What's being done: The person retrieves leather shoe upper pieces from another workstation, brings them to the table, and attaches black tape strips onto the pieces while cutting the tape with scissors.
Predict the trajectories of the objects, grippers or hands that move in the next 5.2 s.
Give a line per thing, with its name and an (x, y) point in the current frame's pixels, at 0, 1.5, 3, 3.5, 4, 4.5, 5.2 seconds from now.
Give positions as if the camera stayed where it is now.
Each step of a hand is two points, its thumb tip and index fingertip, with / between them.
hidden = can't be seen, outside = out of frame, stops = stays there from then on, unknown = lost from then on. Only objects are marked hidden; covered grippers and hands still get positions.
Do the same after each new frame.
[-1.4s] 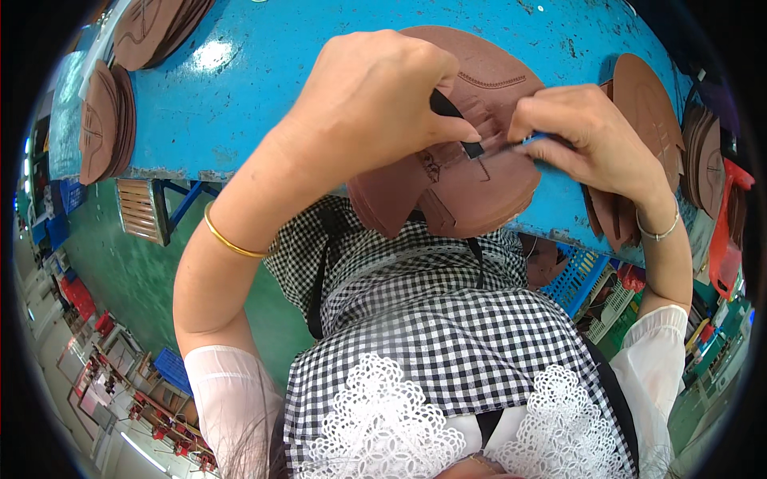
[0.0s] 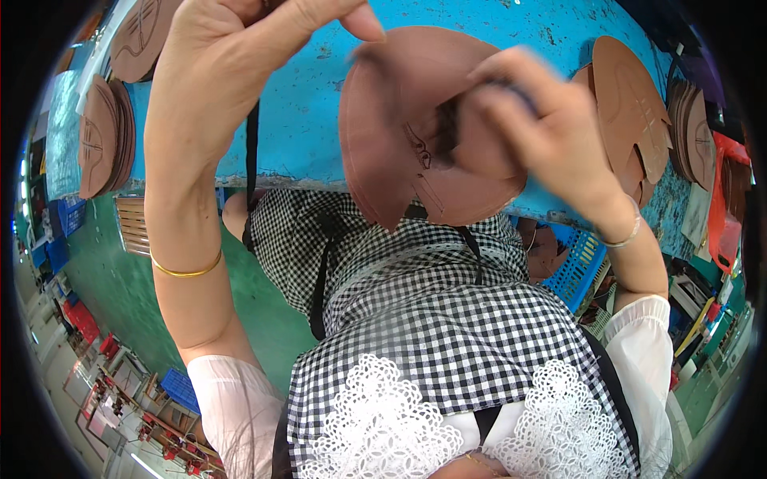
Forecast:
black tape strip: (253, 138) (435, 95) (274, 164) (408, 96) (443, 124) (422, 103) (383, 61)
blue-handled thread snips: (509, 89) (478, 110) (424, 169) (485, 148) (545, 130) (475, 118) (460, 143)
brown leather shoe upper: (425, 126) (623, 112) (623, 112) hidden hidden hidden hidden
brown leather shoe upper: hidden (445, 144) (430, 121) (632, 113) (612, 102) stops
left hand: outside (440, 103)/(422, 93) outside (437, 104)/(434, 97) (442, 126)/(429, 106) (422, 104)/(407, 93) (396, 69)/(393, 69)
right hand: (503, 103)/(491, 72) (490, 119)/(490, 99) (459, 165)/(455, 141) (663, 128)/(665, 96) (545, 134)/(542, 118) (483, 125)/(485, 106) (478, 147)/(468, 118)

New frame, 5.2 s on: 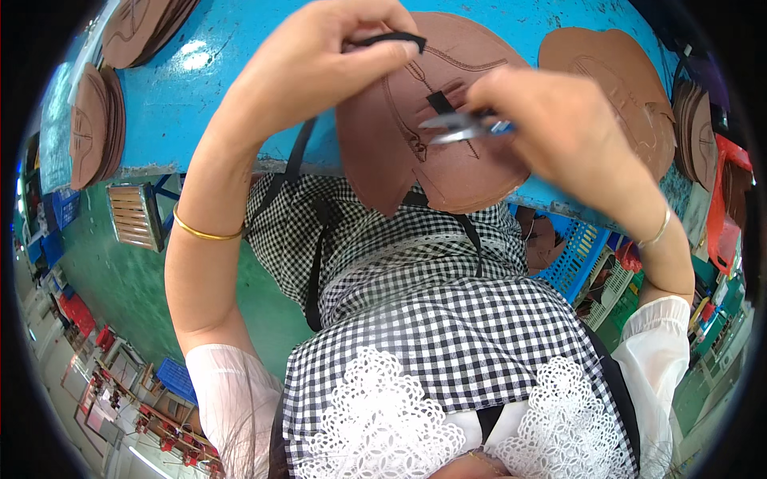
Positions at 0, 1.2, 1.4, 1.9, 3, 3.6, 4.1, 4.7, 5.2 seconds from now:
black tape strip: (389, 38) (447, 107) (434, 88) (432, 84) (463, 74) (460, 99) (451, 79) (434, 61) (425, 49)
blue-handled thread snips: (467, 126) (533, 134) (486, 144) (489, 101) hidden (541, 137) (502, 101) (506, 77) (490, 74)
brown leather shoe upper: hidden (449, 134) (449, 134) (449, 134) (625, 89) (581, 81) stops
left hand: (403, 46)/(400, 48) (444, 113)/(432, 99) (438, 106)/(420, 84) (429, 87)/(421, 76) (431, 58)/(429, 54) (459, 108)/(448, 92) (449, 84)/(429, 72) (444, 77)/(427, 65) (440, 60)/(432, 53)
right hand: (486, 130)/(477, 100) (538, 137)/(541, 119) (503, 139)/(510, 126) (486, 106)/(486, 85) (674, 104)/(661, 71) (553, 134)/(556, 113) (505, 110)/(510, 92) (499, 86)/(510, 67) (482, 92)/(499, 67)

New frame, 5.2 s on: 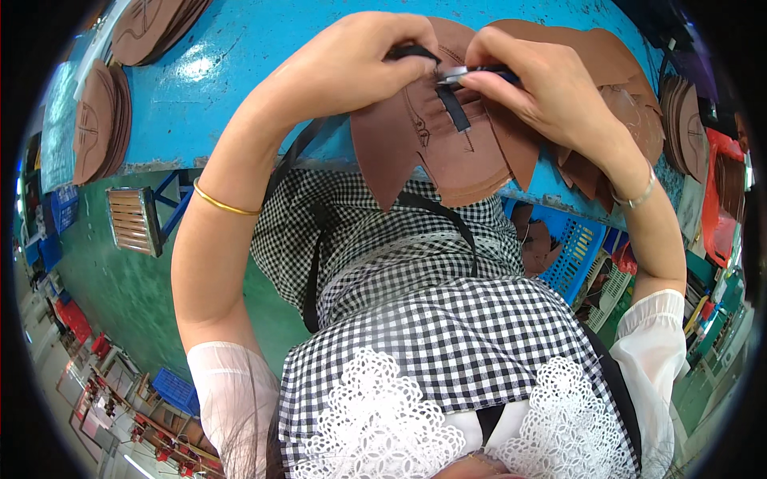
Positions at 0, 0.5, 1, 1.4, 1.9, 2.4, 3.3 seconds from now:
black tape strip: (413, 53) (251, 127) (430, 106) (450, 117) (434, 90) (422, 80) (399, 73)
blue-handled thread snips: (475, 73) (416, 103) (682, 77) (509, 130) (478, 106) (466, 91) (483, 110)
brown leather shoe upper: (431, 120) (420, 111) (586, 75) stops
left hand: (428, 62)/(420, 56) outside (441, 123)/(432, 118) (447, 121)/(436, 107) (437, 97)/(422, 81) (423, 90)/(419, 73) (414, 84)/(412, 73)
right hand: (468, 89)/(483, 66) (459, 102)/(452, 79) (668, 93)/(664, 75) (522, 127)/(517, 113) (487, 116)/(487, 99) (474, 102)/(485, 79) (478, 128)/(491, 105)

